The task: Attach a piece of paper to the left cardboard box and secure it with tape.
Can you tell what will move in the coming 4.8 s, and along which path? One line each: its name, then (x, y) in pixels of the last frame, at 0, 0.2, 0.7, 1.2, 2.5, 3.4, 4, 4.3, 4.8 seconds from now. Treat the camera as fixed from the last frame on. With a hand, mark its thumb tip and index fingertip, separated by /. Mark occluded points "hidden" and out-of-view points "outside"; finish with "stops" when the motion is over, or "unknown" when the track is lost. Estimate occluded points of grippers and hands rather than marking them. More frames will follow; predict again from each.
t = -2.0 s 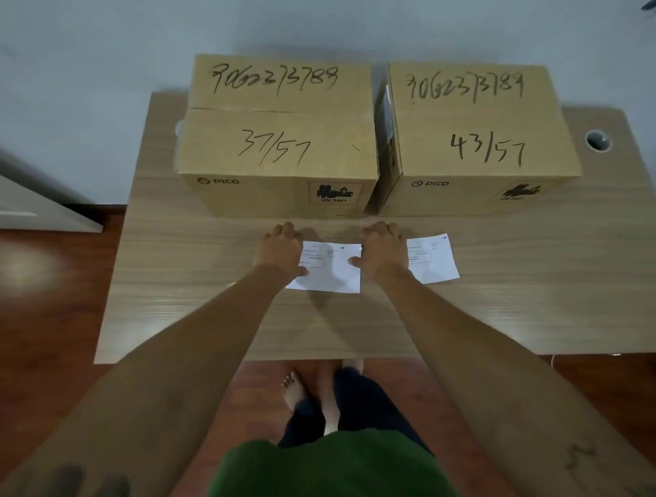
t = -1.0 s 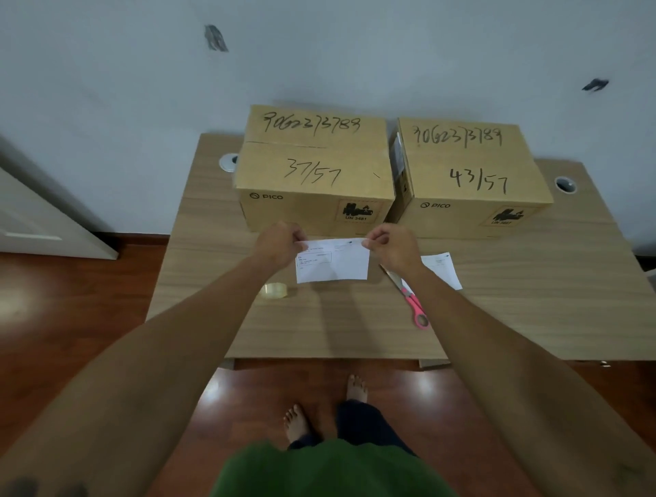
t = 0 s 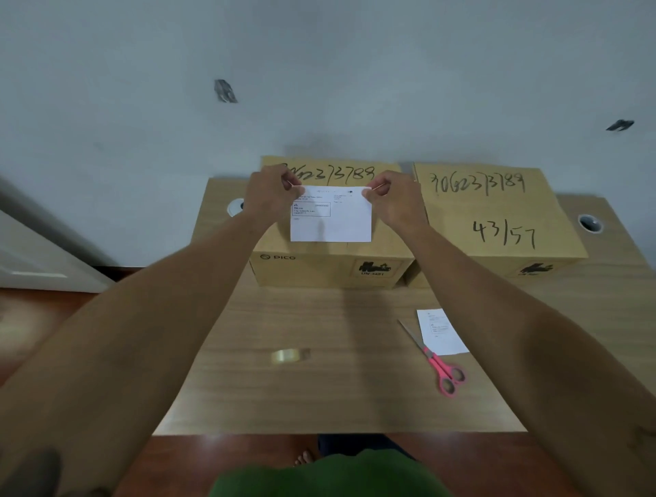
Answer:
roll of clear tape: (287, 356) (287, 356) (287, 356) (287, 356) (287, 356) (284, 354) (283, 347) (293, 329) (295, 332)
left hand: (301, 189)/(298, 185) (303, 178)/(296, 168) (308, 225)/(298, 199) (307, 215)/(299, 191) (292, 289)/(272, 283) (277, 363)/(275, 344) (278, 358)/(272, 341) (287, 340)/(283, 328) (289, 334)/(290, 320)
right hand: (366, 188)/(368, 188) (363, 178)/(367, 174) (347, 218)/(353, 195) (349, 211)/(357, 188) (317, 282)/(320, 271) (304, 359)/(301, 350) (305, 356)/(302, 348) (317, 337)/(317, 333) (346, 333)/(349, 331)

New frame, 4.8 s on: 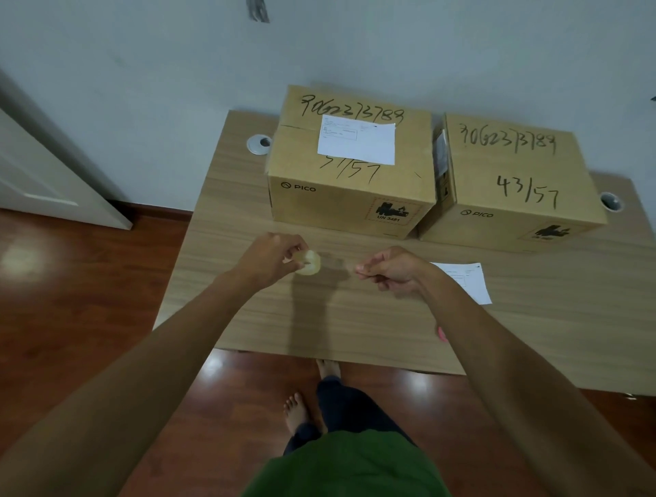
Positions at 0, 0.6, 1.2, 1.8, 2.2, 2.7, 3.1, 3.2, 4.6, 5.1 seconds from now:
roll of clear tape: (309, 262) (304, 266) (287, 255) (282, 212) (296, 132) (303, 90) (310, 93) (310, 95) hidden hidden
left hand: (302, 264)/(304, 251) (309, 270)/(307, 254) (295, 262)/(297, 245) (290, 221)/(285, 202) (302, 142)/(305, 127) (305, 98)/(311, 89) (308, 98)/(315, 95) (306, 98)/(314, 97) (314, 99)/(323, 101) (314, 97)/(323, 103)
right hand: (356, 273)/(360, 270) (375, 275)/(381, 274) (387, 266)/(393, 267) (400, 235)/(401, 233) (414, 167)/(416, 160) (404, 123)/(406, 122) (408, 121)/(406, 128) (409, 121)/(406, 129) (393, 126)/(424, 124) (388, 130)/(370, 122)

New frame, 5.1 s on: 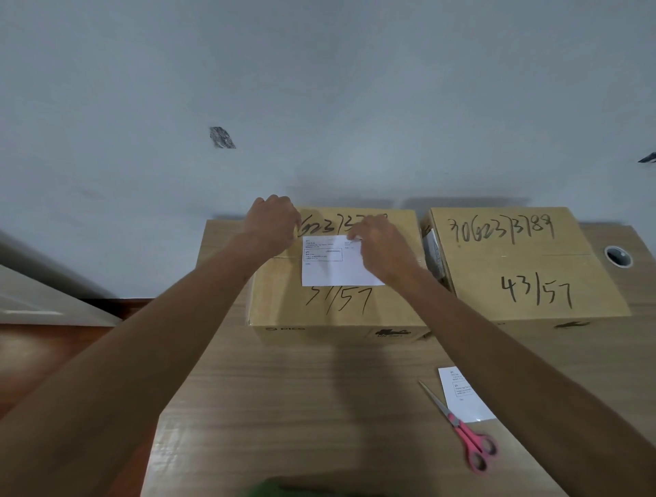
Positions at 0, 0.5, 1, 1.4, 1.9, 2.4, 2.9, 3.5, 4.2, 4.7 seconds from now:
roll of clear tape: hidden hidden hidden hidden hidden (294, 231) (282, 232) stops
left hand: (291, 226)/(301, 228) (294, 230)/(301, 226) (295, 230)/(301, 226) (297, 229)/(299, 222) (296, 232)/(301, 224) (297, 234)/(302, 223) (286, 237)/(293, 224) (274, 237)/(286, 229) stops
right hand: (373, 246)/(353, 238) (328, 273)/(330, 261) (326, 271)/(326, 257) (318, 265)/(323, 235) (306, 259)/(312, 234) (307, 259)/(310, 234) (306, 259)/(310, 234) (312, 258)/(316, 234) (317, 256)/(325, 242) (404, 279)/(399, 273)

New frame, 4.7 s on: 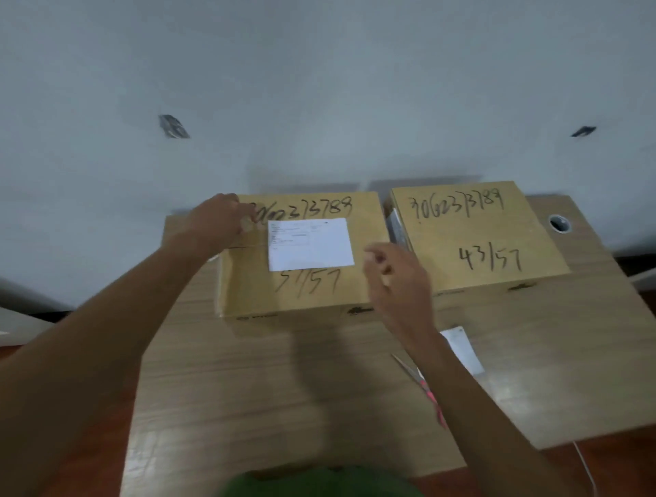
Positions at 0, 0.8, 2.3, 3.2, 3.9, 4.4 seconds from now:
pink-handled scissors: (425, 388) (435, 394) (272, 271) (255, 260) (261, 258) (262, 265)
left hand: (237, 226)/(254, 218) (242, 227)/(257, 221) (229, 225)/(243, 209) stops
right hand: (372, 257)/(367, 252) (448, 417)/(450, 402) (272, 289)/(268, 298) (248, 265)/(247, 286) (256, 266)/(255, 283) (255, 285)/(257, 291)

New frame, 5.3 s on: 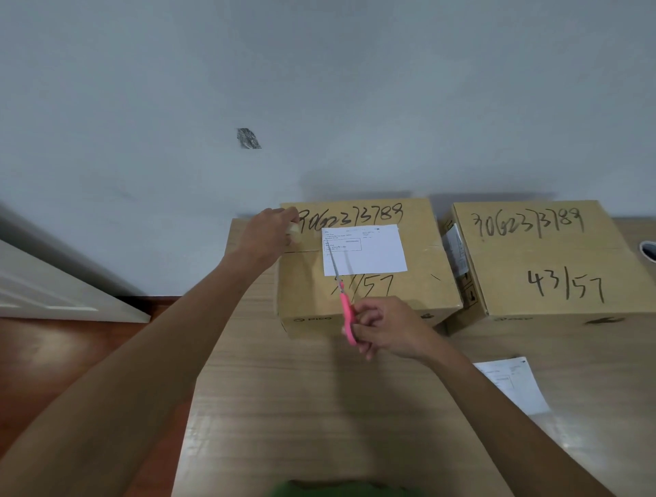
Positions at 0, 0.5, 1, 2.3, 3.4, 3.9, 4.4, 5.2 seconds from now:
roll of clear tape: (293, 227) (297, 232) (295, 232) (298, 237) (297, 231) (296, 234) (307, 233) (317, 231)
pink-handled scissors: (344, 299) (381, 349) (448, 382) (417, 361) stops
left hand: (284, 236)/(294, 223) (289, 242)/(297, 230) (291, 241)/(296, 230) (296, 247)/(299, 232) (296, 244)/(299, 228) (298, 245)/(298, 229) (308, 242)/(305, 225) (320, 240)/(317, 222)
right hand: (349, 332)/(346, 322) (395, 380)/(389, 359) (473, 401)/(460, 390) (342, 270)/(343, 244) (335, 257)/(343, 244) (338, 256)/(346, 237) (321, 236)/(309, 242) (325, 243)/(325, 244)

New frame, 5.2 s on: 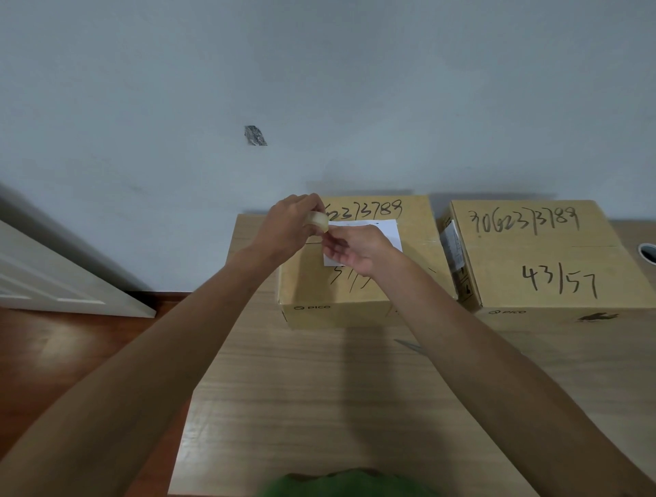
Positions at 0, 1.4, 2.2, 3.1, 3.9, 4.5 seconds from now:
roll of clear tape: (318, 221) (308, 236) (336, 284) (356, 289) (355, 299) (352, 296)
left hand: (321, 230)/(318, 213) (315, 231)/(326, 231) (336, 267)/(345, 267) (338, 279)/(354, 279) (335, 285)/(355, 285) (333, 282)/(355, 285)
right hand: (326, 233)/(325, 234) (327, 233)/(327, 226) (355, 283)/(362, 263) (360, 301)/(368, 265) (356, 314)/(364, 282) (356, 311)/(369, 279)

